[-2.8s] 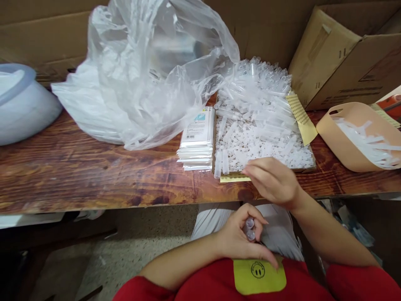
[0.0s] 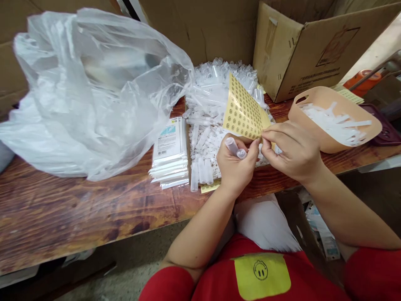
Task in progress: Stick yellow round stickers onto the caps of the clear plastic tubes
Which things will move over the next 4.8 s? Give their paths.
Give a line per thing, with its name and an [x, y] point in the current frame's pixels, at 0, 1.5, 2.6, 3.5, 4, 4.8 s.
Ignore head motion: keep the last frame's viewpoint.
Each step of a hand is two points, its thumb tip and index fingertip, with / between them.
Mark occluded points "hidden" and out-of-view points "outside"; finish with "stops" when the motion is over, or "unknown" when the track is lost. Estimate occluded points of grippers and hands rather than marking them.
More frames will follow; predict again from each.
yellow sticker sheet: [244, 111] [255, 112] [254, 102] [244, 126] [244, 120] [248, 111]
pair of clear plastic tubes: [236, 149] [252, 153] [234, 149] [235, 151] [236, 150] [249, 157]
left hand: [264, 138]/[244, 154] [268, 152]/[257, 156] [269, 139]/[244, 150] [263, 142]/[243, 154] [262, 142]/[243, 153] [272, 152]/[256, 154]
right hand: [267, 140]/[258, 144] [263, 168]/[253, 166] [271, 141]/[267, 139] [267, 141]/[263, 145] [272, 133]/[268, 141] [254, 162]/[247, 161]

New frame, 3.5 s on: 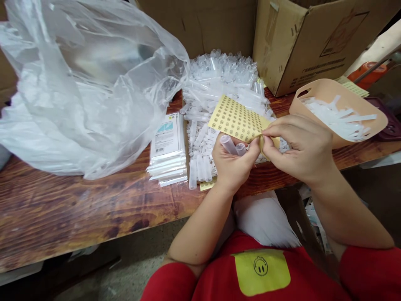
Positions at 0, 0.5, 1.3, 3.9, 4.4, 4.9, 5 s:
yellow sticker sheet: [241, 120] [243, 114] [257, 100] [246, 103] [264, 118] [314, 111] [311, 114]
pair of clear plastic tubes: [233, 147] [235, 146] [248, 154] [228, 148] [233, 157] [227, 174] [206, 171]
left hand: [262, 138]/[242, 150] [262, 138]/[242, 150] [272, 148]/[255, 151] [256, 138]/[237, 151] [269, 150]/[243, 162] [259, 169]/[229, 173] [243, 166]/[210, 170]
right hand: [267, 137]/[263, 141] [272, 128]/[268, 137] [253, 159]/[246, 158] [267, 167]/[295, 149] [293, 140]/[286, 131] [312, 134]/[321, 126] [308, 135]/[317, 127]

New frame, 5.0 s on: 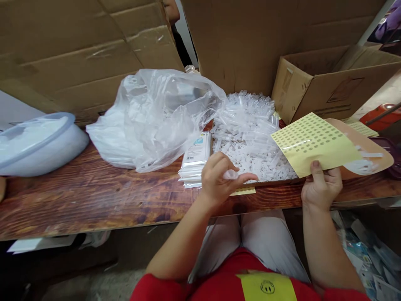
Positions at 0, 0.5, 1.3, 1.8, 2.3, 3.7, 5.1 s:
yellow sticker sheet: [315, 145] [314, 143] [306, 150] [295, 164] [294, 153] [281, 155] [284, 165]
left hand: [258, 176]/[234, 175] [243, 174]/[236, 168] [249, 192]/[242, 183] [292, 180]/[277, 187] [294, 173]/[278, 185] [283, 178]/[283, 183] [217, 143]/[218, 135]
right hand: [313, 160]/[321, 156] [309, 162]/[314, 158] [308, 166]/[315, 157] [310, 182]/[310, 175] [303, 179]/[306, 172] [293, 176]/[291, 177] [294, 171]/[292, 171]

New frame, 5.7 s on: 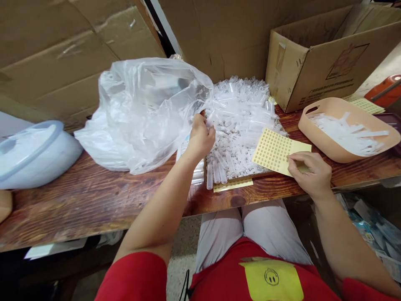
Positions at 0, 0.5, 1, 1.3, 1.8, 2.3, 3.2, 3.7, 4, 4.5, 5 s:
clear plastic tube: hidden [231, 148] [246, 163] [245, 184] [251, 181] [256, 188] [254, 190] [254, 192] [252, 198] [219, 209] [221, 207]
clear plastic tube: hidden [255, 151] [286, 176] [269, 185] [263, 179] [269, 186] [269, 192] [268, 195] [267, 201] hidden hidden
left hand: [211, 128]/[206, 124] [251, 150]/[242, 148] [249, 164]/[243, 169] [272, 198]/[261, 190] [264, 187]/[266, 178] [265, 194]/[270, 188] [265, 198]/[272, 193] [265, 198]/[273, 194] [262, 204]/[272, 195] [231, 209]/[234, 202] [238, 200]/[237, 200]
right hand: [291, 159]/[288, 160] [278, 172]/[276, 175] [296, 187]/[295, 192] [282, 198]/[279, 203] [269, 197]/[267, 200] [280, 187]/[277, 180] [284, 204]/[271, 192] [274, 202]/[270, 206] [281, 203]/[272, 206] [238, 171]/[232, 173] [251, 185]/[252, 187]

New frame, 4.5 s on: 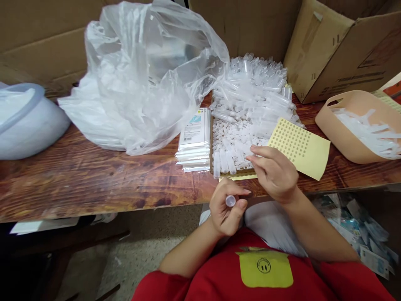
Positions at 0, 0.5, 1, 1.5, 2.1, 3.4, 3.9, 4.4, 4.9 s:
yellow sticker sheet: [298, 148] [298, 148] [298, 148] [298, 148] [298, 148] [298, 148] [298, 148] [298, 148] [289, 161]
clear plastic tube: [231, 201] [233, 199] [258, 222] [270, 235] [250, 203] [262, 201] [269, 207] [275, 196] [278, 178]
left hand: [244, 201]/[247, 195] [253, 193]/[252, 193] [273, 206]/[283, 198] [277, 213]/[282, 208] [284, 207]/[274, 209] [293, 202]/[285, 199] [295, 210]/[289, 206] [299, 195]/[290, 203] [313, 180]/[282, 183]
right hand: [253, 162]/[249, 162] [270, 178]/[271, 180] [280, 200]/[303, 204] [283, 210]/[308, 223] [279, 209]/[308, 228] [286, 205]/[299, 204] [299, 228]/[313, 226] [331, 174]/[327, 166] [313, 188]/[311, 191]

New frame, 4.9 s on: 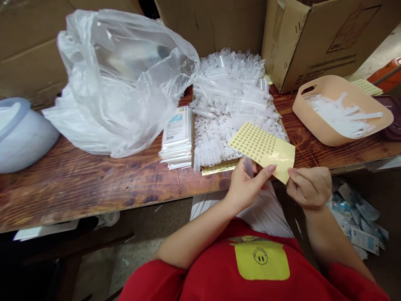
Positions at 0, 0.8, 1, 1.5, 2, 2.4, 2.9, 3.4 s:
yellow sticker sheet: [263, 150] [260, 144] [258, 139] [255, 145] [259, 145] [262, 144] [267, 146] [286, 146]
clear plastic tube: [249, 167] [234, 166] [234, 166] [238, 167] [241, 170] [240, 169] [239, 168] [254, 179]
left hand: [277, 166]/[255, 172] [267, 165]/[237, 169] [266, 166]/[240, 166] [269, 168]/[250, 159] [276, 170]/[246, 171] [274, 170]/[246, 171] [265, 167]/[245, 171] [262, 176]/[262, 173]
right hand: [288, 174]/[283, 176] [272, 172]/[269, 164] [270, 170]/[265, 162] [274, 172]/[267, 166] [278, 172]/[272, 171] [280, 167]/[276, 169] [280, 167]/[279, 167] [260, 185]/[252, 182]

